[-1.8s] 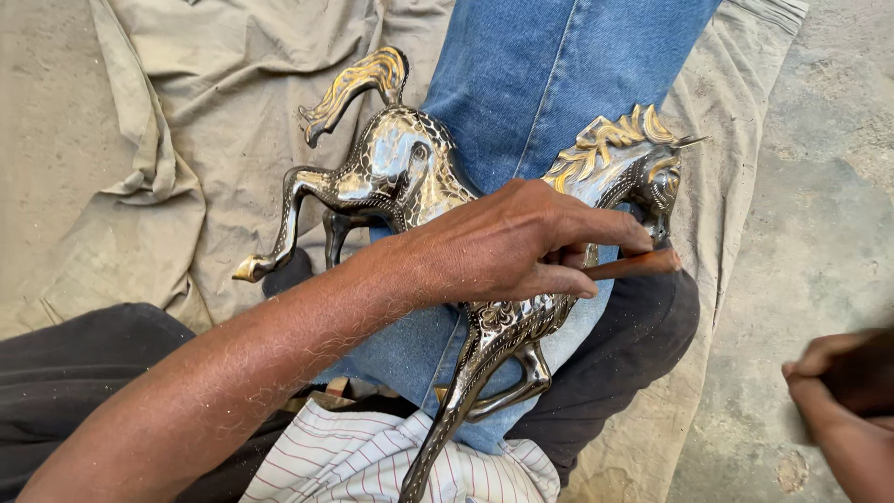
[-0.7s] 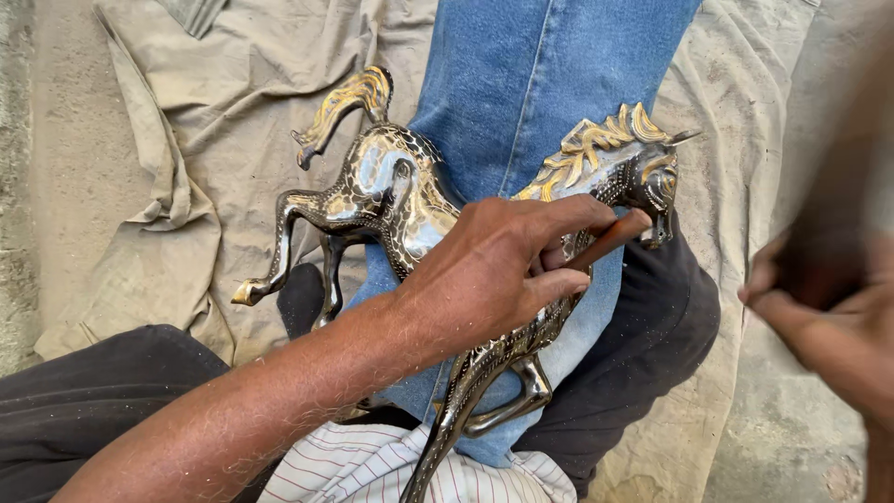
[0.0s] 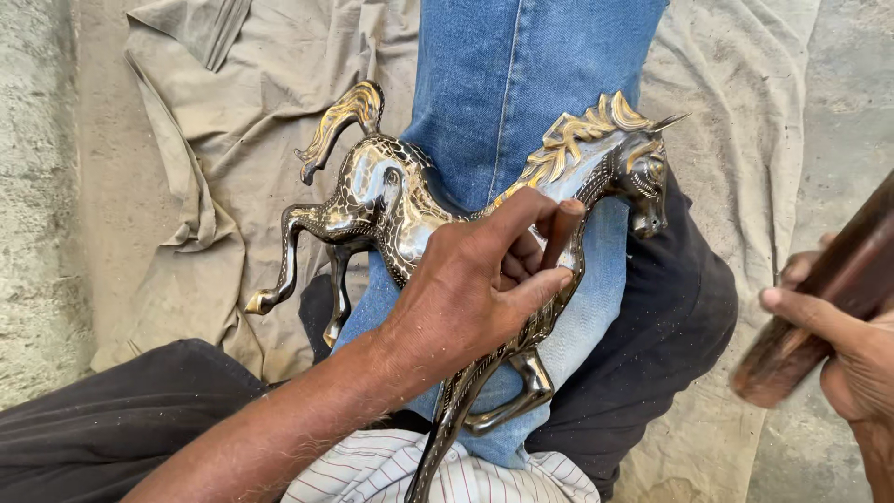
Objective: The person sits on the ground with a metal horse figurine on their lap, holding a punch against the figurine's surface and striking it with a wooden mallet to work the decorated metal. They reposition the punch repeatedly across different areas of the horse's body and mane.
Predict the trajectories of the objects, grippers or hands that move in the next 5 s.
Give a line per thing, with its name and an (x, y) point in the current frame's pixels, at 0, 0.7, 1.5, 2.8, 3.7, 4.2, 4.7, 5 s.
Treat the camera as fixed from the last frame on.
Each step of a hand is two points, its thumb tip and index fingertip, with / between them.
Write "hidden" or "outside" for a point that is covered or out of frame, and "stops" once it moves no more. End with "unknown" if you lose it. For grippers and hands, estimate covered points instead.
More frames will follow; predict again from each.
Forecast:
small rust-brown metal punch: (559, 238) (560, 229) (570, 230) (576, 234) (586, 238) (589, 241) (579, 221) (582, 219)
dark wooden mallet stick: (831, 291) (749, 161) (791, 141) (826, 165) (876, 221) (885, 383) (836, 320) (832, 243)
left hand: (570, 284)/(569, 215) (569, 276)/(559, 215) (571, 278)/(570, 217) (564, 282)/(581, 218) (571, 285)/(594, 214) (573, 287)/(599, 216) (566, 273)/(584, 203) (572, 269)/(587, 200)
right hand: (790, 310)/(833, 264) (769, 273)/(792, 196) (765, 268)/(792, 225) (808, 305)/(813, 263) (804, 312)/(810, 250) (828, 309)/(861, 312) (804, 295)/(831, 254) (756, 277)/(782, 217)

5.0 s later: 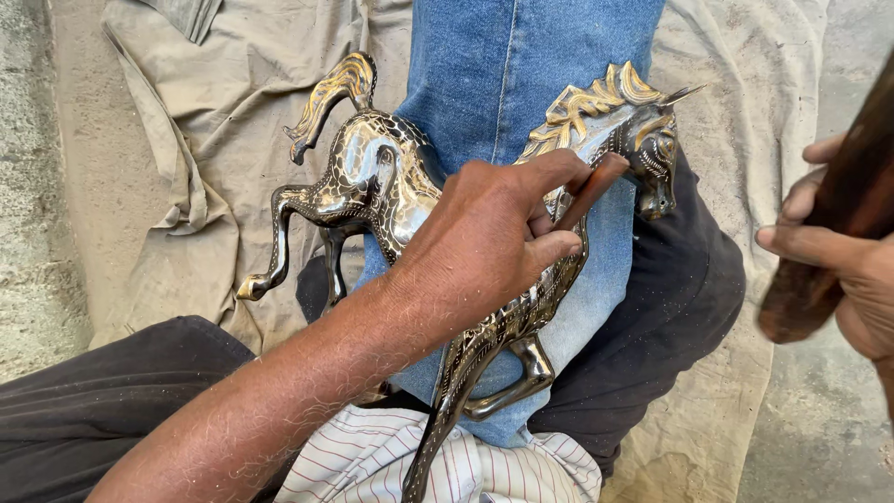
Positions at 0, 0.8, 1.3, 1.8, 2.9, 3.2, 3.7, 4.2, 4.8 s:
small rust-brown metal punch: (588, 194) (585, 201) (587, 212) (598, 207) (496, 287) (489, 280) (491, 281) (482, 389) outside
dark wooden mallet stick: (845, 217) (820, 107) (869, 321) (791, 236) hidden hidden hidden hidden outside
left hand: (578, 246)/(594, 174) (566, 251)/(572, 204) (574, 258)/(589, 199) (597, 264)/(594, 179) (499, 314)/(510, 265) (487, 304)/(503, 256) (491, 308)/(503, 255) outside outside/(482, 481)
right hand: (764, 252)/(794, 191) (810, 233)/(825, 214) (824, 270)/(840, 254) (747, 346)/(776, 315) (528, 405)/(530, 363) (509, 401)/(530, 356) (512, 410)/(525, 362) (579, 383)/(587, 338) outside

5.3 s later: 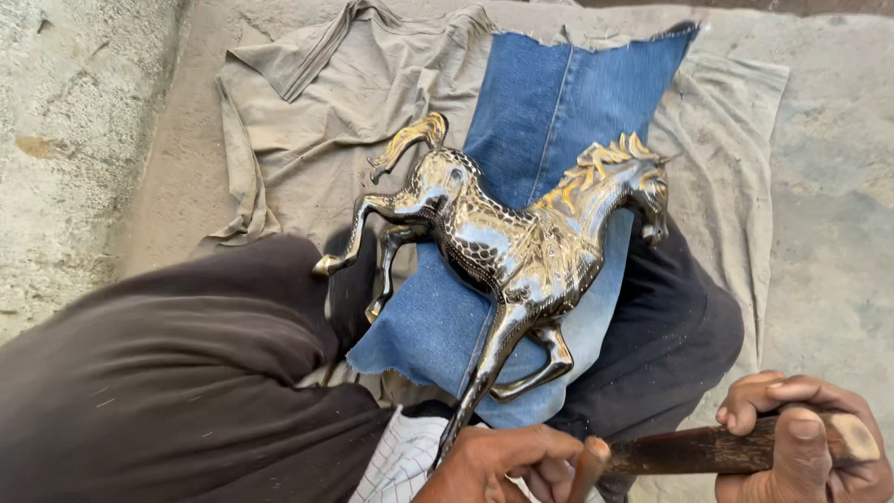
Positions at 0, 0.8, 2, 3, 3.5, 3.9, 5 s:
small rust-brown metal punch: (587, 472) (493, 474) (546, 185) (547, 195) (565, 201) (578, 206) (584, 212)
dark wooden mallet stick: (726, 450) outside (677, 347) (741, 365) (840, 277) (753, 186) (770, 289)
left hand: (574, 484)/(583, 461) outside/(504, 459) (549, 217)/(561, 190) (539, 231)/(554, 191) (558, 234)/(572, 183) (567, 239)/(583, 186) (563, 247)/(596, 193)
right hand: (799, 403)/(781, 414) outside (634, 356)/(641, 351) (673, 373)/(718, 339) (765, 336)/(785, 294) (775, 297)/(771, 259) (790, 334)/(784, 301)

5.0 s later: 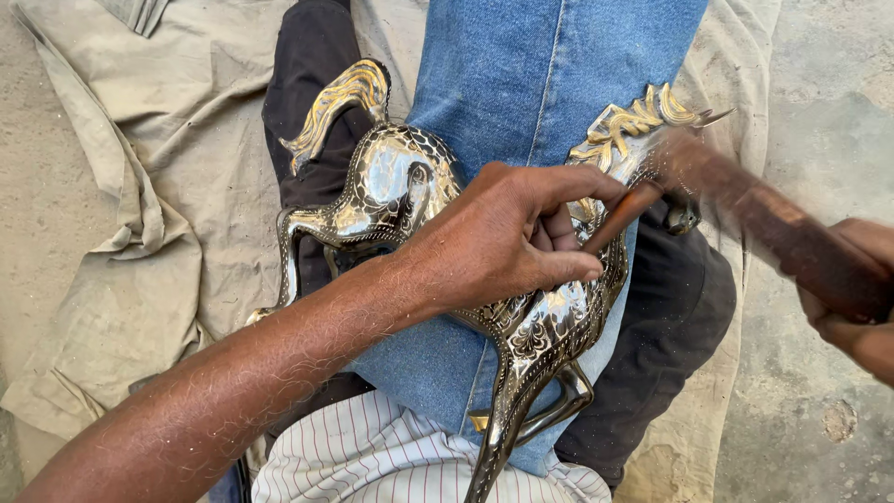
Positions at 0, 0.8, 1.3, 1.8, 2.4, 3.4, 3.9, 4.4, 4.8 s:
small rust-brown metal punch: (617, 221) (629, 224) (637, 233) (640, 240) (649, 244) (180, 216) (112, 241) (622, 269) (614, 263)
dark wooden mallet stick: (775, 231) (879, 289) (881, 265) (814, 272) (893, 342) (704, 369) (708, 348) (834, 402) (803, 210)
left hand: (590, 272)/(633, 191) (604, 279)/(656, 197) (607, 290)/(661, 214) (602, 291)/(671, 214) (612, 294)/(682, 223) (214, 224)/(174, 204) (167, 257)/(136, 248) (611, 322)/(644, 240) (602, 312)/(621, 244)
right hand: (793, 278)/(791, 245) (813, 319)/(820, 278) (805, 326)/(834, 303) (811, 350)/(817, 333) (815, 351)/(856, 316) (636, 385)/(662, 378) (637, 371)/(664, 361) (768, 415)/(829, 351) (741, 326)/(751, 304)

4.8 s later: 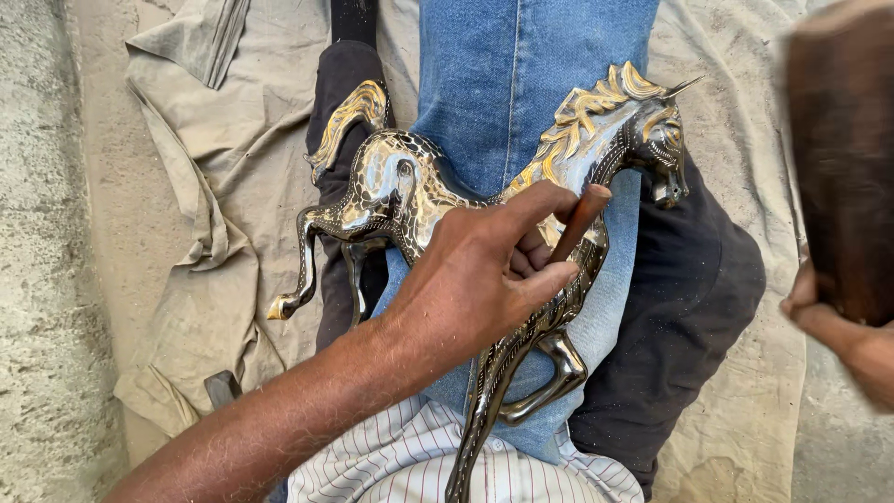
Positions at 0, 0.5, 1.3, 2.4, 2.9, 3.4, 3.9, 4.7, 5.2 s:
small rust-brown metal punch: (577, 226) (582, 232) (592, 241) (608, 247) (611, 252) (618, 257) (614, 221) (580, 213) (586, 217)
dark wooden mallet stick: (845, 175) (828, 152) (748, 234) (840, 258) (807, 270) outside (888, 348) (794, 123) (872, 147)
left hand: (569, 275)/(582, 207) (575, 284)/(589, 207) (582, 290)/(616, 208) (580, 297)/(621, 216) (579, 296)/(630, 222) (582, 308)/(637, 229) (593, 280)/(625, 194) (572, 266)/(586, 186) (573, 269)/(597, 188)
right hand: (786, 310)/(795, 284) (808, 275)/(795, 245) (820, 300)/(826, 278) (811, 328)/(831, 308) (811, 336)/(826, 302) (813, 346)/(832, 334) (796, 346)/(830, 324) (815, 259)/(804, 219) (798, 275)/(798, 240)

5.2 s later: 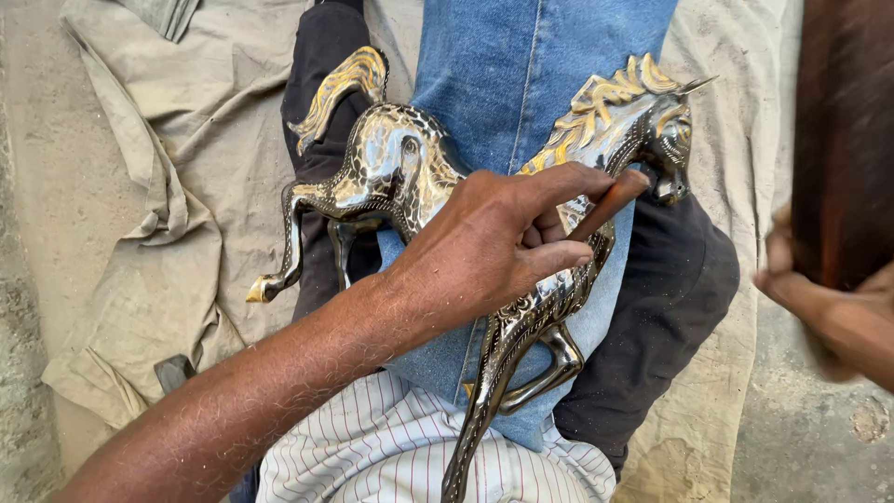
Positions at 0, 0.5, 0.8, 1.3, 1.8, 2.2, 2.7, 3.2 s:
small rust-brown metal punch: (603, 210) (613, 215) (618, 218) (625, 224) (629, 230) (634, 233) (589, 186) (596, 191)
dark wooden mallet stick: (845, 161) (808, 223) (786, 227) (869, 299) (872, 313) (871, 327) (885, 259) (753, 177)
left hand: (587, 261)/(617, 181) (590, 268)/(629, 182) (592, 271)/(636, 189) (593, 279)/(642, 198) (598, 280)/(654, 198) (592, 277)/(652, 207) (578, 237)/(589, 170) (583, 240)/(603, 165)
right hand: (768, 275)/(772, 243) (776, 289)/(787, 268) (785, 314)/(796, 290) (799, 319)/(822, 307) (789, 338)/(808, 337) (800, 323)/(844, 300) (804, 314)/(821, 287) (809, 257)/(796, 223)

